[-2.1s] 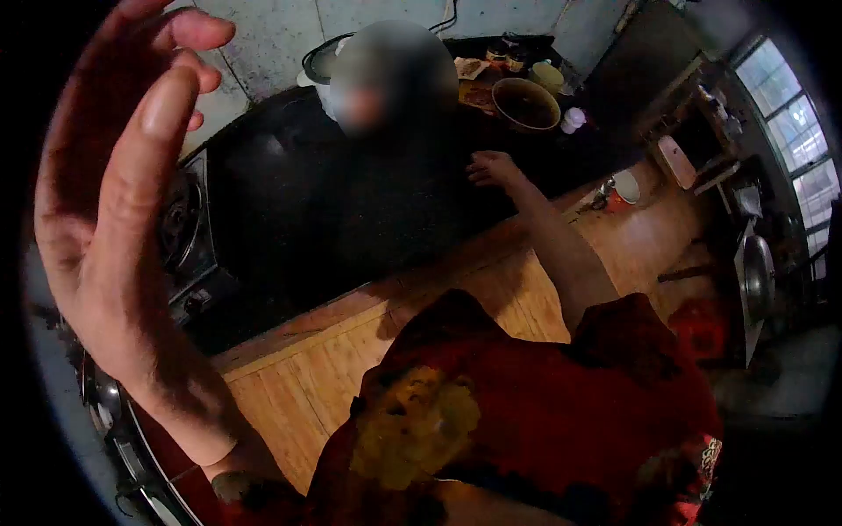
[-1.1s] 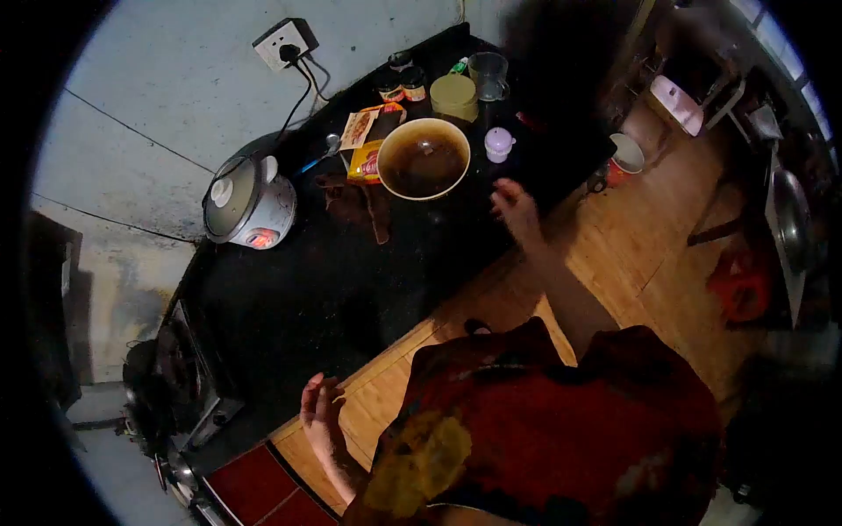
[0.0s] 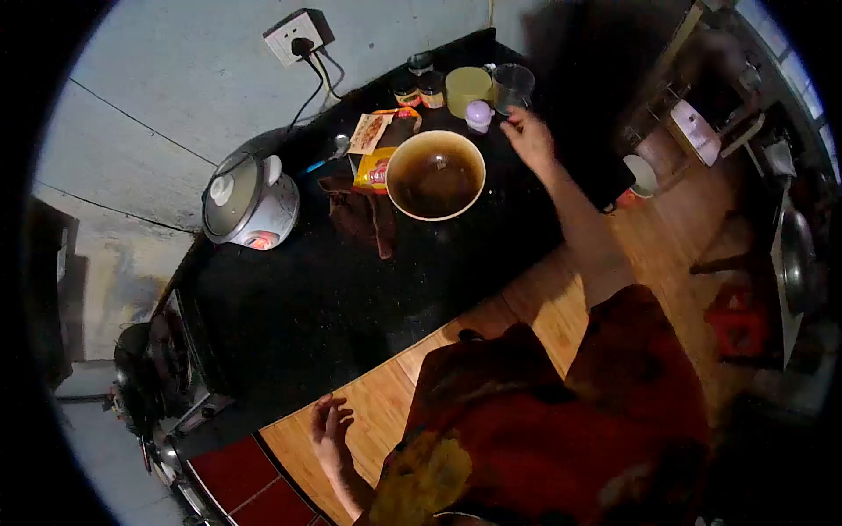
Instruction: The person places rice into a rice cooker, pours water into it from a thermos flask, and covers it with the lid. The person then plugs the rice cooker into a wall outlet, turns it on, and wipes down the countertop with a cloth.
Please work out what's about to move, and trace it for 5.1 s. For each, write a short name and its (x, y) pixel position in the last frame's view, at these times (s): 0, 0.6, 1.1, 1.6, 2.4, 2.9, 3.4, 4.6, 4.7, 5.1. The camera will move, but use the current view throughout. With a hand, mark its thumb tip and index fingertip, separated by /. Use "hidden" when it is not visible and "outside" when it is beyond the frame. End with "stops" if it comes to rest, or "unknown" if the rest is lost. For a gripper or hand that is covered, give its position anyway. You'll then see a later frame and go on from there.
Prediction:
small lilac egg-shaped timer: (479, 116) (479, 116) (479, 116) (479, 116) (479, 116) (479, 116) (479, 116) (479, 116) (479, 116) (466, 102)
yellow-green round container: (467, 89) (466, 87) (479, 56) (639, 74) (617, 143) (605, 172) stops
clear plastic measuring cup: (513, 88) (513, 88) (513, 88) (513, 88) (513, 88) (513, 88) (513, 88) (513, 88) (513, 88) (483, 78)
left hand: (334, 409)/(330, 396) (377, 391)/(363, 379) (479, 299)/(460, 286) (546, 253)/(536, 233) (564, 240)/(558, 229) (582, 229)/(564, 220) (449, 83)/(420, 63) (434, 90)/(391, 78) (467, 84)/(430, 74) (472, 96)/(456, 95)
right hand: (499, 129)/(510, 107) (458, 99)/(463, 58) (465, 67)/(456, 52) (640, 63)/(634, 50) (584, 201)/(585, 180) (557, 51)/(553, 44) (438, 96)/(404, 65) (500, 63)/(485, 52) (531, 79)/(503, 54) (499, 87)/(474, 54)

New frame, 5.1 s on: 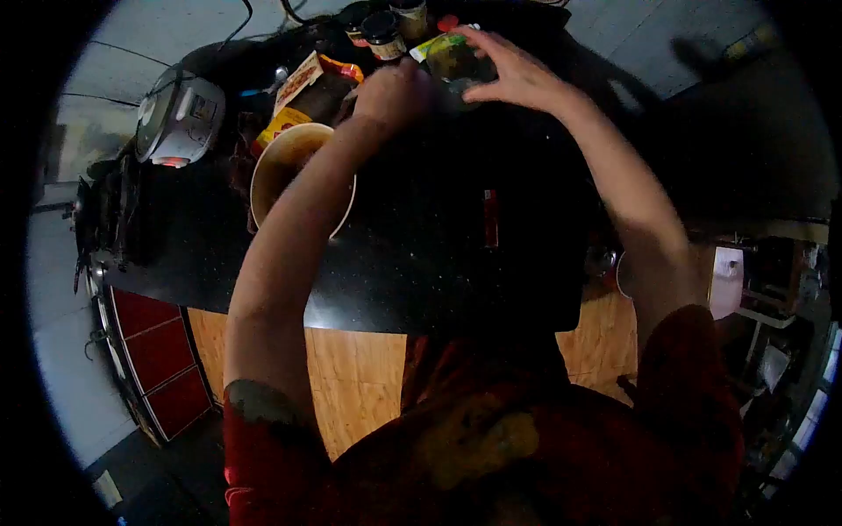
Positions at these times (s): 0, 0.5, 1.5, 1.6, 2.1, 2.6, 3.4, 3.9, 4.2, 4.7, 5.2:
dark brown cloth: (243, 158) (243, 158) (243, 158) (243, 158) (243, 158) (222, 182) (503, 252) (519, 131) (492, 40) (494, 173) (470, 138)
large cream bowl with brown interior: (297, 179) (297, 179) (308, 182) (321, 164) (351, 125) (334, 132) stops
small lilac egg-shaped timer: (421, 89) (398, 74) stops
clear plastic measuring cup: (460, 68) (445, 58) stops
left hand: (427, 86)/(410, 74) (390, 140)/(357, 106) (316, 235)/(309, 219) (321, 218)/(314, 201) (295, 193)/(297, 185) (229, 206)/(220, 193) (513, 304)/(528, 270) (395, 354)/(381, 335) (394, 371)/(376, 350) (401, 374)/(384, 355) (374, 413)/(354, 398)
right hand: (470, 94)/(458, 27) (500, 196)/(523, 180) (556, 221)/(552, 215) (570, 233)/(565, 227) (586, 233)/(581, 227) (560, 247)/(553, 244) (546, 261)/(547, 228) (515, 143)/(517, 110) (486, 51)/(491, 29) (503, 196)/(488, 168) (449, 178)/(460, 144)

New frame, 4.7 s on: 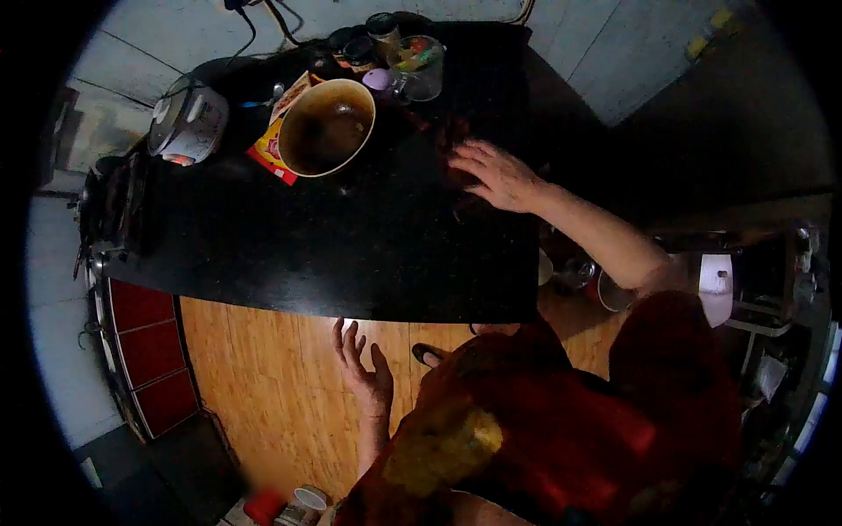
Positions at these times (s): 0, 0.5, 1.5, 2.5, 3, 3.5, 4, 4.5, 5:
dark brown cloth: (460, 164) (437, 137) (209, 267) (474, 240) (513, 46) (536, 239) (472, 311) (301, 299) (224, 287)
left hand: (372, 346)/(355, 323) (347, 392)/(328, 373) (306, 459)/(278, 450) (330, 404)/(307, 380) (327, 382)/(300, 356) (326, 408)/(304, 389) (317, 477)/(297, 468) (304, 482)/(281, 473) (297, 470)/(276, 464)
right hand: (471, 185)/(457, 161) (423, 170)/(433, 141) (217, 298)/(210, 277) (482, 261)/(479, 234) (497, 60)/(503, 48) (531, 262)/(547, 243) (471, 310)/(478, 299) (308, 299)/(311, 290) (225, 286)/(221, 284)

